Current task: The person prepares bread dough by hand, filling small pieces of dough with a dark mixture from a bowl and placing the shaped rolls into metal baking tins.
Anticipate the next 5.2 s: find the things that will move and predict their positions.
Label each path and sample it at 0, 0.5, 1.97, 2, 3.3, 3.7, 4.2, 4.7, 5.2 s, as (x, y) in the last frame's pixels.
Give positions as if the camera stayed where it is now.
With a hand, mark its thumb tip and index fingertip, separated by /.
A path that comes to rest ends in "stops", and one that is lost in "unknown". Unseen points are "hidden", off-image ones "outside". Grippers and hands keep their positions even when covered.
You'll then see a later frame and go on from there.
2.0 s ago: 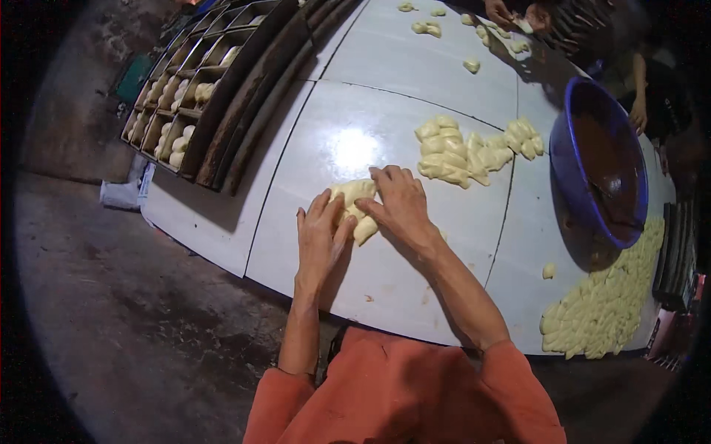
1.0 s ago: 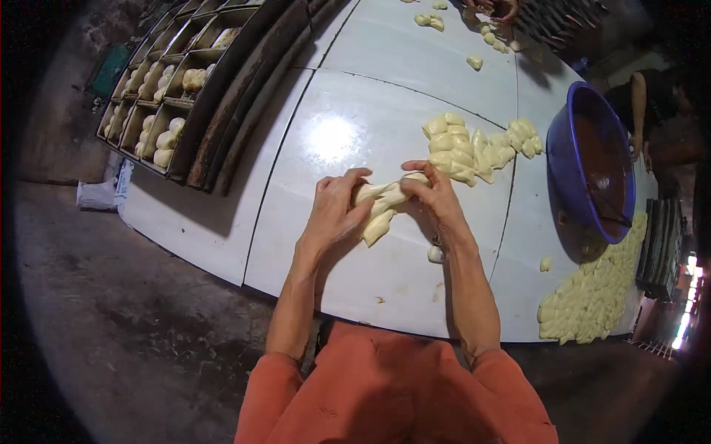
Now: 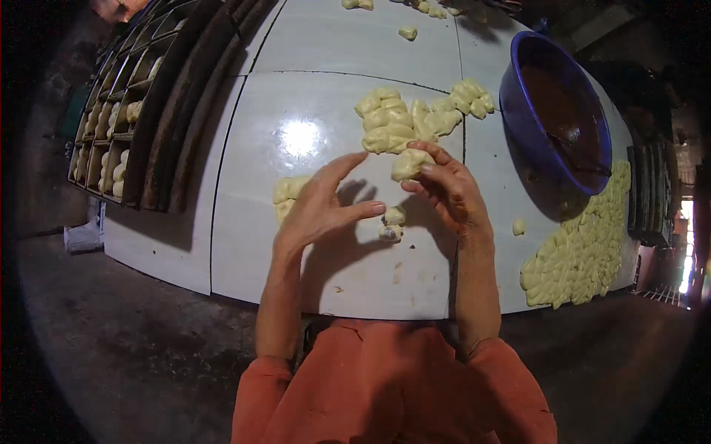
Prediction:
dough piece (filled roll): (411, 165) (446, 174) (553, 131) (552, 132) (417, 174) (418, 172) (414, 195) (396, 196) (393, 202)
left hand: (378, 202)/(361, 154) (430, 178)/(421, 161) (484, 193)/(478, 179) (490, 188)/(485, 175) (416, 155)/(412, 150) (411, 158)/(408, 152) (419, 185)/(420, 173) (366, 179)/(362, 168) (300, 205)/(296, 193)
right hand: (423, 160)/(412, 143) (444, 172)/(447, 158) (559, 108)/(555, 111) (558, 109)/(554, 113) (427, 172)/(420, 169) (413, 189)/(415, 170) (416, 173)/(424, 171) (407, 194)/(403, 184) (312, 228)/(323, 196)

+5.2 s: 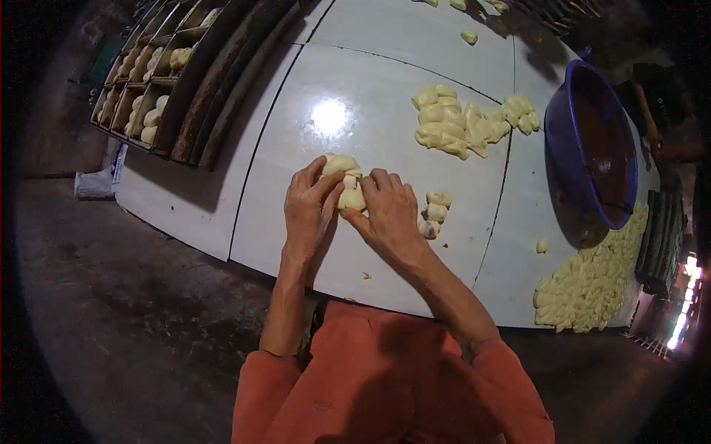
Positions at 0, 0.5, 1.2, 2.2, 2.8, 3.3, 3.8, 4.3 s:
dough piece (filled roll): (353, 200) (446, 210) (521, 218) (593, 172) (526, 188) (487, 193) (490, 206) (469, 228)
left hand: (341, 184)/(340, 170) (341, 181)/(337, 167) (518, 222)/(514, 176) (532, 224)/(527, 210) (512, 182)/(509, 177) (493, 165)/(488, 165) (491, 197)/(497, 191) (471, 210)/(463, 201)
right hand: (350, 209)/(367, 179) (440, 212)/(434, 187) (511, 219)/(519, 205) (592, 158)/(587, 160) (523, 197)/(533, 177) (492, 190)/(488, 179) (492, 196)/(504, 192) (473, 235)/(479, 225)

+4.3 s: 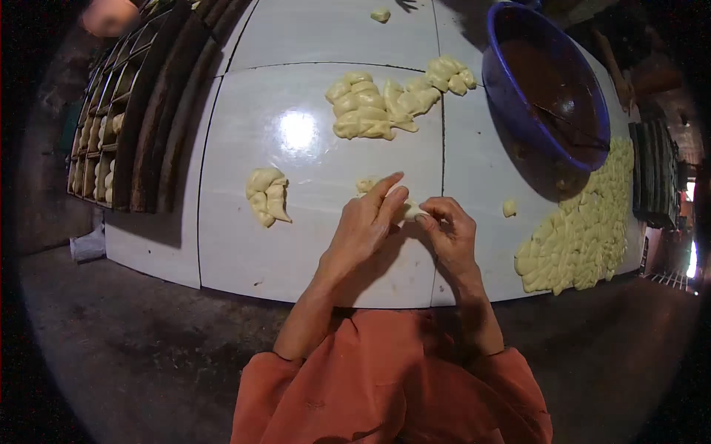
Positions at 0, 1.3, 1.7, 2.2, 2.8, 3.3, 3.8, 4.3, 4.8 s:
dough piece (filled roll): (277, 203) (299, 197) (340, 189) (367, 187) (422, 185) (521, 155) (534, 117) (527, 141) (439, 157)
left hand: (403, 191)/(399, 184) (304, 203)/(300, 169) (303, 186)/(301, 178) (362, 196)/(359, 178) (398, 160)/(363, 119) (497, 206)/(469, 145) (449, 198)/(446, 181) (496, 159)/(498, 155) (437, 159)/(433, 152)
right hand: (418, 216)/(422, 205) (311, 201)/(311, 175) (355, 172)/(347, 176) (371, 181)/(372, 172) (421, 184)/(427, 167) (537, 141)/(530, 136) (527, 119)/(525, 118) (537, 113)/(530, 111) (439, 169)/(447, 153)

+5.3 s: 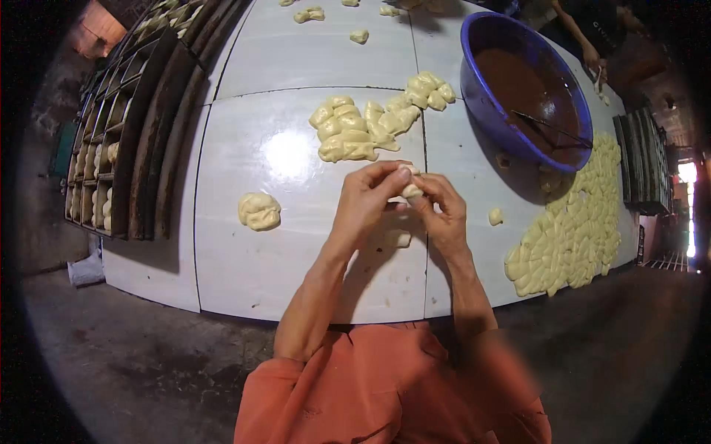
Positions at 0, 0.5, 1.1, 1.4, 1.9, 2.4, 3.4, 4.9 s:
dough piece (filled roll): (410, 184) (414, 203) (403, 223) stops
dough piece (filled roll): (259, 206) (259, 206) (259, 206) (259, 206) (284, 219) (288, 212) (333, 202) (530, 119)
small dough lump: (259, 220) (259, 220) (259, 220) (259, 220) (255, 234) (256, 233) stops
left hand: (407, 171)/(405, 167) (416, 197)/(421, 192) (296, 203)/(284, 184) (257, 201)/(248, 185) (246, 228)/(243, 226) (286, 225)/(280, 206) (330, 223)/(309, 185) (463, 193)/(457, 183)
right hand: (410, 198)/(410, 176) (419, 183)/(429, 188) (408, 213)/(411, 200) (294, 224)/(320, 221) (290, 216)/(290, 197) (290, 211)/(292, 203) (345, 191)/(341, 181) (522, 103)/(519, 107)

